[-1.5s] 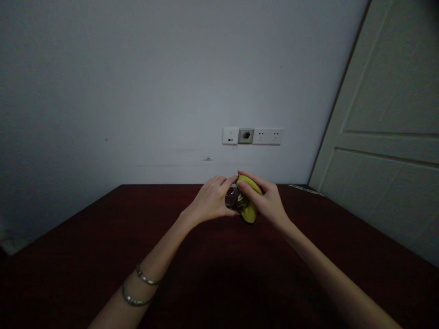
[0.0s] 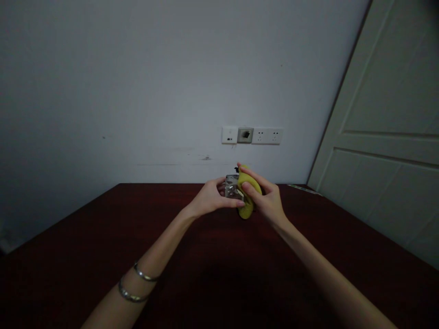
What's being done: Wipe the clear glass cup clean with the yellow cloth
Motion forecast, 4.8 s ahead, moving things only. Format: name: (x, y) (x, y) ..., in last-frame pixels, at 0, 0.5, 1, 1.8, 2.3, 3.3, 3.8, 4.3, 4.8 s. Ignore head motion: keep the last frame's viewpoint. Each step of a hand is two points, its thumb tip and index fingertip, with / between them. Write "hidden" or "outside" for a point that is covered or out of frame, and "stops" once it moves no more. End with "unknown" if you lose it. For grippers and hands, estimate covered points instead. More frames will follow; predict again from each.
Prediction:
yellow cloth: (248, 191) (247, 193) (242, 191) (247, 192) (243, 193) (243, 193) (243, 189) (238, 187) (243, 187)
left hand: (244, 205)/(241, 184) (243, 204)/(234, 184) (239, 202)/(229, 179) (242, 201)/(241, 187) (237, 200)/(238, 195) (238, 212)/(232, 176) (237, 212)/(236, 175) (231, 204)/(231, 171) (235, 207)/(233, 171)
right hand: (241, 185)/(239, 169) (237, 184)/(236, 171) (233, 188)/(232, 173) (235, 203)/(241, 167) (226, 211)/(235, 173) (234, 190)/(236, 169) (233, 188)/(229, 172) (228, 173)/(226, 163) (232, 170)/(228, 162)

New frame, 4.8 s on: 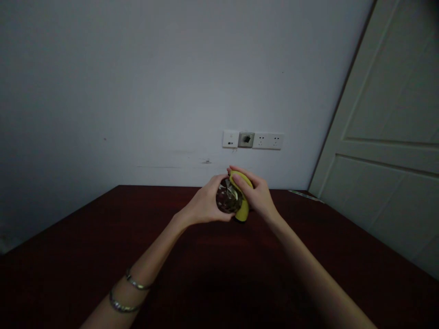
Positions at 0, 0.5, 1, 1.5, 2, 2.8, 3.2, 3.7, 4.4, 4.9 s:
left hand: (234, 214)/(233, 177) (234, 210)/(229, 180) (237, 214)/(234, 179) (241, 212)/(235, 181) (242, 207)/(234, 182) (240, 212)/(235, 183) (245, 215)/(238, 182) (240, 201)/(239, 190) (231, 225)/(226, 166) (236, 217)/(230, 174)
right hand: (232, 176)/(228, 168) (224, 188)/(223, 171) (233, 180)/(229, 170) (240, 179)/(235, 167) (231, 192)/(229, 172) (228, 196)/(223, 178) (237, 182)/(233, 170) (232, 217)/(232, 167) (228, 205)/(235, 165) (232, 192)/(235, 166)

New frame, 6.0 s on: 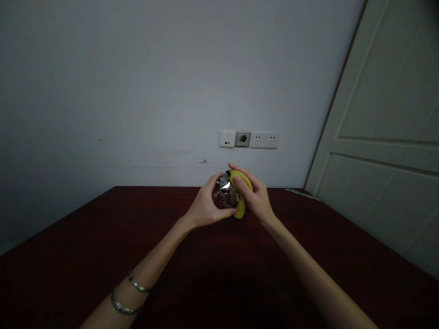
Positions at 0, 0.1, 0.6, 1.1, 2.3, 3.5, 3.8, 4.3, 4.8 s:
left hand: (237, 211)/(229, 175) (236, 212)/(229, 176) (234, 209)/(228, 175) (225, 206)/(233, 180) (237, 208)/(228, 177) (234, 203)/(230, 180) (235, 206)/(231, 181) (235, 201)/(233, 184) (236, 200)/(235, 190)
right hand: (235, 178)/(230, 168) (237, 174)/(231, 168) (237, 176)/(232, 167) (226, 187)/(224, 173) (234, 178)/(231, 167) (226, 197)/(222, 177) (233, 181)/(231, 165) (240, 188)/(233, 166) (225, 205)/(235, 166)

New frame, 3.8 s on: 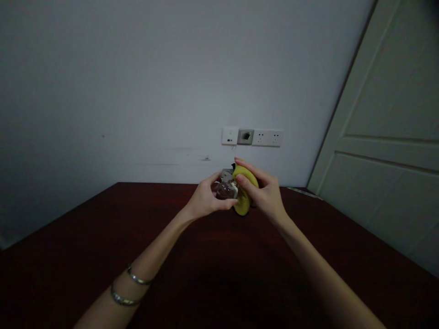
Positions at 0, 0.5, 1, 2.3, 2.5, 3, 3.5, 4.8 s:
yellow cloth: (245, 188) (245, 190) (244, 186) (244, 191) (236, 187) (235, 187) (235, 187) (248, 192)
left hand: (238, 203)/(234, 178) (238, 198)/(236, 181) (239, 197)/(238, 187) (239, 214)/(235, 173) (234, 207)/(233, 172) (235, 208)/(232, 174) (233, 208)/(232, 177) (243, 213)/(237, 177)
right hand: (237, 178)/(235, 161) (243, 184)/(236, 163) (227, 201)/(238, 163) (233, 179)/(229, 169) (225, 195)/(220, 178) (225, 195)/(221, 177) (224, 195)/(220, 178) (239, 172)/(234, 165)

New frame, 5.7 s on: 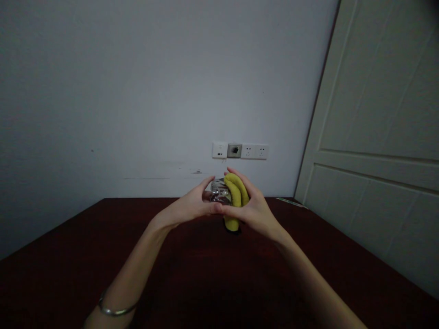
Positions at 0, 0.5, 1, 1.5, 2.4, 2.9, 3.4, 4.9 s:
clear glass cup: (219, 194) (217, 192) (217, 198) (215, 199) stops
yellow cloth: (235, 198) (233, 197) (235, 192) (230, 196) (229, 199) (228, 200) (225, 198) (229, 199)
left hand: (228, 210)/(225, 181) (230, 218)/(219, 177) (231, 219)/(223, 175) (222, 216)/(222, 175) (222, 217)/(221, 180) (228, 216)/(224, 187) (225, 213)/(218, 186) (225, 208)/(223, 194)
right hand: (218, 210)/(227, 169) (218, 199)/(227, 167) (224, 197)/(220, 183) (218, 205)/(215, 188) (217, 197)/(215, 183) (218, 199)/(216, 185) (214, 203)/(212, 188) (218, 210)/(219, 176)

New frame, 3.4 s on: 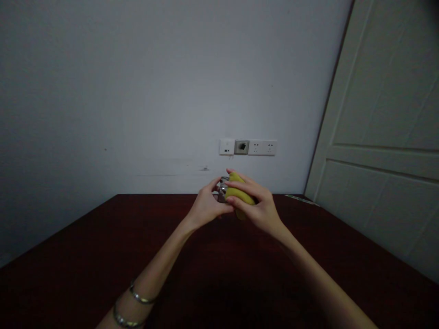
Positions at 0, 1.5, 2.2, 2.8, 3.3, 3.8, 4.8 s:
clear glass cup: (222, 192) (226, 193) (227, 195) (230, 198) (230, 198) (229, 201) (225, 198)
yellow cloth: (239, 193) (244, 194) (242, 196) (246, 198) (245, 200) (246, 199) (240, 195)
left hand: (238, 208)/(230, 182) (239, 202)/(235, 189) (232, 222)/(223, 174) (241, 222)/(235, 184) (240, 219)/(234, 184) stops
right hand: (228, 198)/(226, 183) (233, 204)/(233, 171) (228, 205)/(233, 171) (242, 184)/(235, 179) (239, 182)/(233, 177) (233, 187)/(232, 177) (229, 198)/(225, 181)

